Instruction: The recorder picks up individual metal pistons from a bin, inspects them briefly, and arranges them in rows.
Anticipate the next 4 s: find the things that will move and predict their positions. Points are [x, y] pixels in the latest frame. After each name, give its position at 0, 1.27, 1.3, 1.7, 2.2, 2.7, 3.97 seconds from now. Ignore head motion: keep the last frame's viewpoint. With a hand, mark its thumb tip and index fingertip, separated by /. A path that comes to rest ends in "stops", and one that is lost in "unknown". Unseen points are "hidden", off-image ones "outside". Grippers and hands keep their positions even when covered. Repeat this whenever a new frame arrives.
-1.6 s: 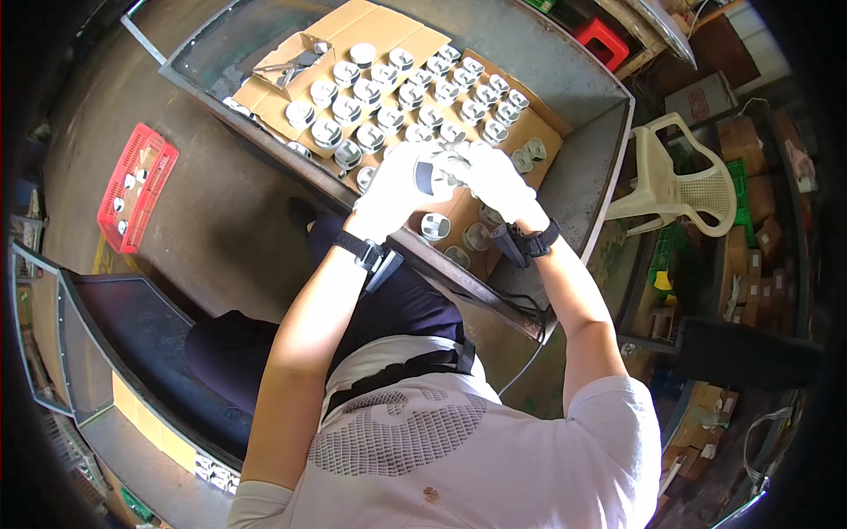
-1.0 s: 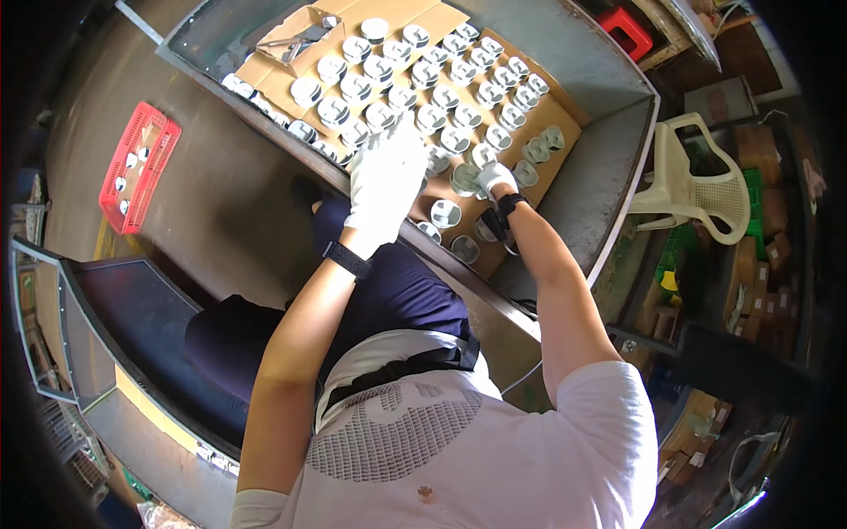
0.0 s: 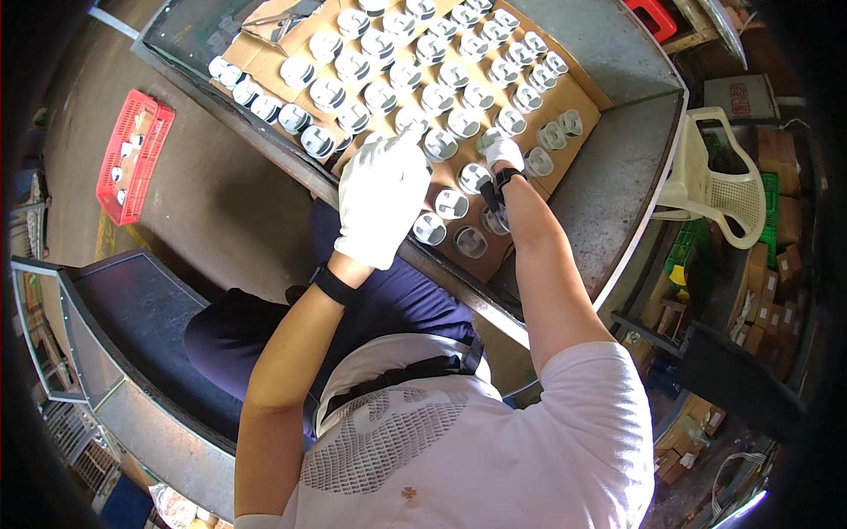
silver metal piston: [492, 142] [479, 176] [475, 178] [463, 179] [452, 193] [458, 181] [511, 135]
left hand: [417, 167]/[415, 148] [495, 205]/[504, 155] [495, 205]/[505, 152] [481, 190]/[449, 119] [483, 192]/[465, 121] [479, 192]/[458, 137] [424, 154]/[422, 126]
right hand: [489, 142]/[492, 143] [505, 131]/[492, 123] [506, 130]/[490, 124] [493, 163]/[485, 154] [487, 161]/[482, 158] [531, 125]/[513, 143] [518, 141]/[513, 149]

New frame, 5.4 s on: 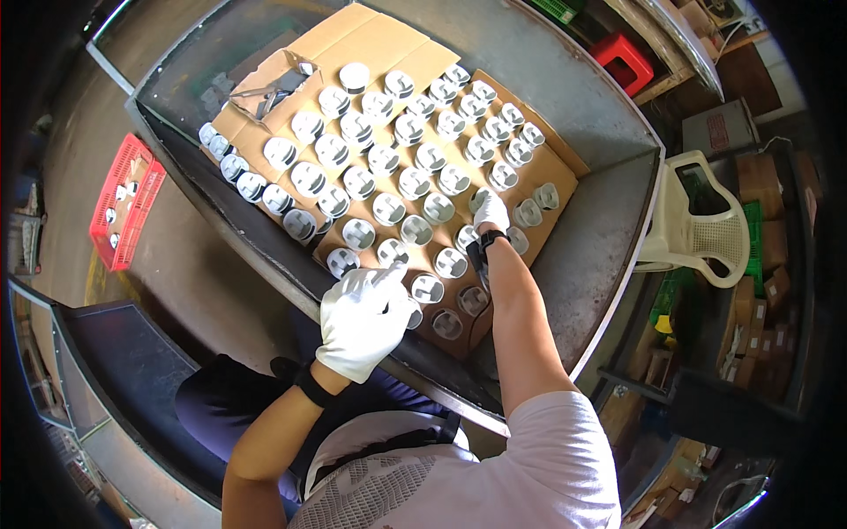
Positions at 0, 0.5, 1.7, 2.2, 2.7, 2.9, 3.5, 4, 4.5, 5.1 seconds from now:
silver metal piston: [482, 201] [467, 187] [387, 369] [382, 365] [391, 322] [385, 324] [403, 333] [393, 322] [391, 311] [461, 239]
left hand: [394, 294]/[396, 272] [393, 282]/[400, 268] [409, 265]/[404, 214] [423, 257]/[430, 232] [445, 279]/[408, 212] [439, 275]/[405, 213] [425, 286]/[417, 218] [424, 277]/[417, 230] [405, 266]/[404, 221] [407, 264]/[388, 226]
right hand: [476, 191]/[473, 194] [474, 190]/[473, 192] [427, 282]/[422, 261] [430, 281]/[425, 261] [442, 262]/[431, 247] [435, 269]/[427, 251] [434, 264]/[424, 256] [472, 233]/[454, 225] [430, 253]/[426, 248] [478, 259]/[472, 245]

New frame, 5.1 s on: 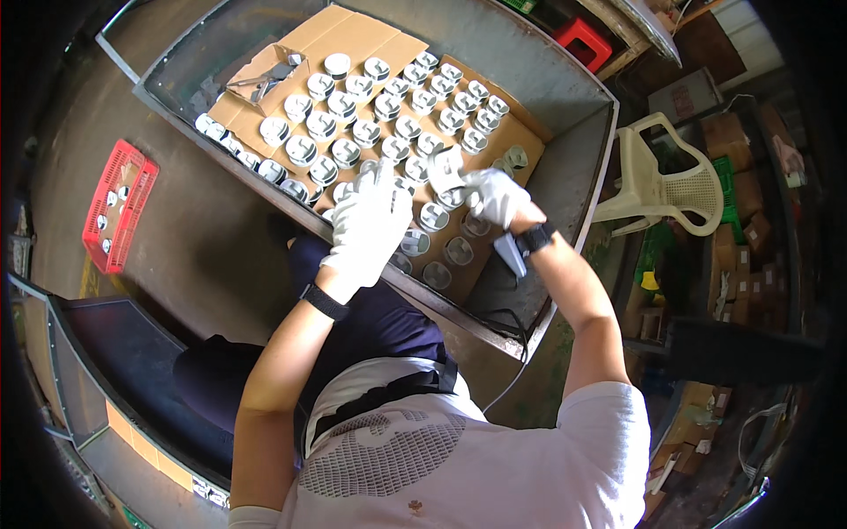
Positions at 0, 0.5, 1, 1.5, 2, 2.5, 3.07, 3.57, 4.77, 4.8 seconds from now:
silver metal piston: [446, 168] [466, 168] [459, 178] stops
silver metal piston: [474, 140] [474, 140] [474, 140] [476, 141] [454, 124] [441, 153] [414, 194] [410, 189] stops
left hand: [401, 195]/[383, 163] [400, 225]/[394, 195] [392, 224]/[396, 198] [400, 231]/[402, 203] [398, 226]/[398, 211] [409, 199]/[415, 183] [416, 206]/[404, 164] [424, 207]/[417, 156] [428, 207]/[420, 168] [431, 212]/[423, 169]
right hand: [464, 202]/[458, 190] [478, 171]/[478, 175] [478, 152]/[479, 154] [479, 140]/[474, 145] [459, 152]/[457, 147] [458, 168]/[447, 157] [431, 207]/[426, 199] [440, 195]/[433, 186] [449, 177]/[439, 183] [450, 177]/[440, 184]

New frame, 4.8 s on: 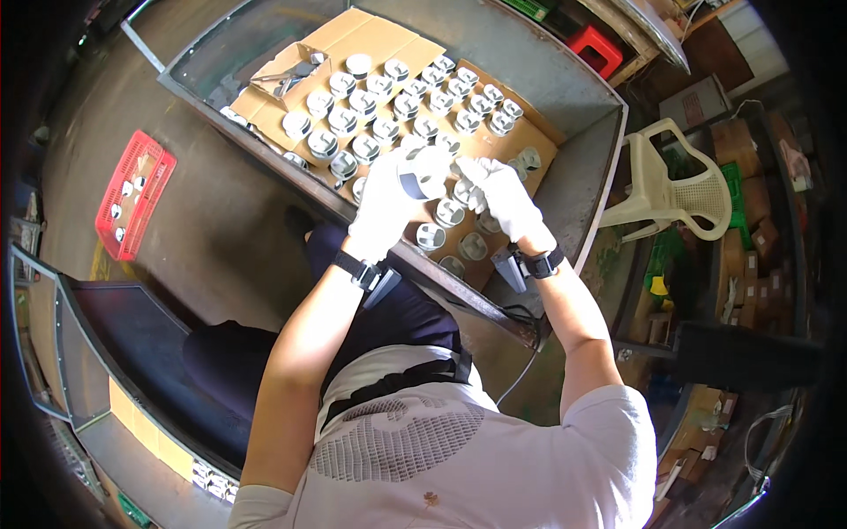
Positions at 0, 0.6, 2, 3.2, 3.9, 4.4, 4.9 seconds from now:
silver metal piston: [423, 173] [430, 175] [485, 150] stops
silver metal piston: [500, 123] [500, 123] [491, 122] [478, 109] [410, 179] [411, 181] [428, 186]
left hand: [447, 200]/[439, 159] [432, 182]/[423, 154] [419, 233]/[422, 208] [427, 216]/[426, 199] [437, 194]/[428, 155] [430, 180]/[430, 155] [452, 209]/[441, 160]
right hand: [465, 168]/[455, 175] [463, 212]/[451, 208] [491, 125]/[493, 129] [484, 138]/[474, 118] [439, 191]/[434, 182] [441, 192]/[436, 184] [448, 162]/[445, 172]

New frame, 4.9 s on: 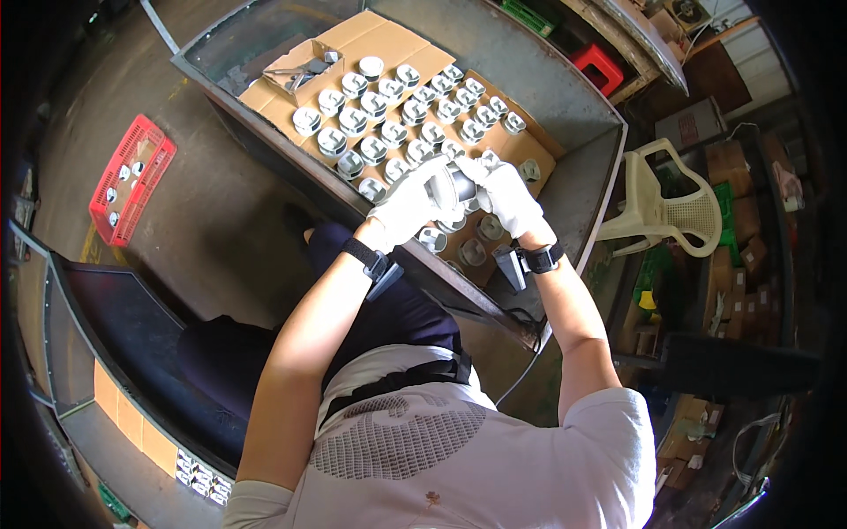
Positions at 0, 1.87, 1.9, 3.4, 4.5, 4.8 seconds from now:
silver metal piston: [451, 186] [518, 153] [517, 153] hidden [500, 148] [500, 148]
silver metal piston: [513, 123] [513, 123] [513, 123] [507, 126] [467, 133] [445, 169]
left hand: [464, 212]/[454, 165] [432, 212]/[434, 188] [431, 211]/[435, 188] [424, 218]/[426, 199] [438, 195]/[445, 182] [457, 183]/[450, 147]
right hand: [463, 167]/[458, 176] [526, 163]/[527, 166] [528, 159]/[527, 162] [513, 124]/[506, 126] [479, 154]/[471, 140] [467, 188]/[454, 167]

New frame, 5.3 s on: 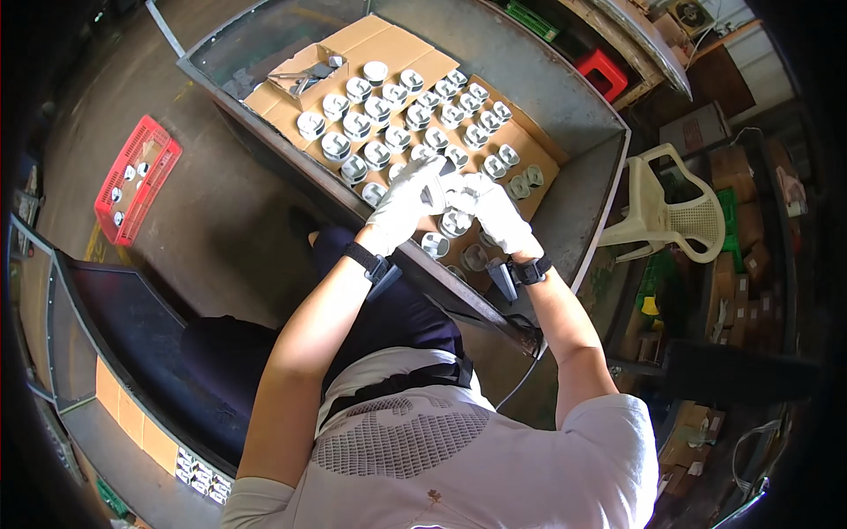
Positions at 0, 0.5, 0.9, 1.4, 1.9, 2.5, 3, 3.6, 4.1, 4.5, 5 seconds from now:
silver metal piston: [443, 183] [441, 190] [438, 173] [438, 176] [455, 173] [537, 146] [520, 152] [522, 152] [513, 136] stops
left hand: [439, 189]/[442, 161] [454, 207]/[439, 153] [456, 197]/[451, 158] [442, 192]/[436, 153] [455, 202]/[444, 159] [436, 221]/[440, 205] [426, 236]/[428, 216] [427, 239]/[427, 217] [425, 236]/[423, 217] [429, 233]/[428, 218] [431, 228]/[428, 221]
right hand: [452, 202]/[446, 192] [456, 185]/[452, 186] [486, 156]/[474, 166] [477, 166]/[467, 178] [462, 226]/[451, 227] [543, 160]/[541, 164] [526, 163]/[526, 169] [527, 170]/[534, 169] [443, 166]/[438, 166] [384, 274]/[385, 272] [399, 264]/[399, 262]

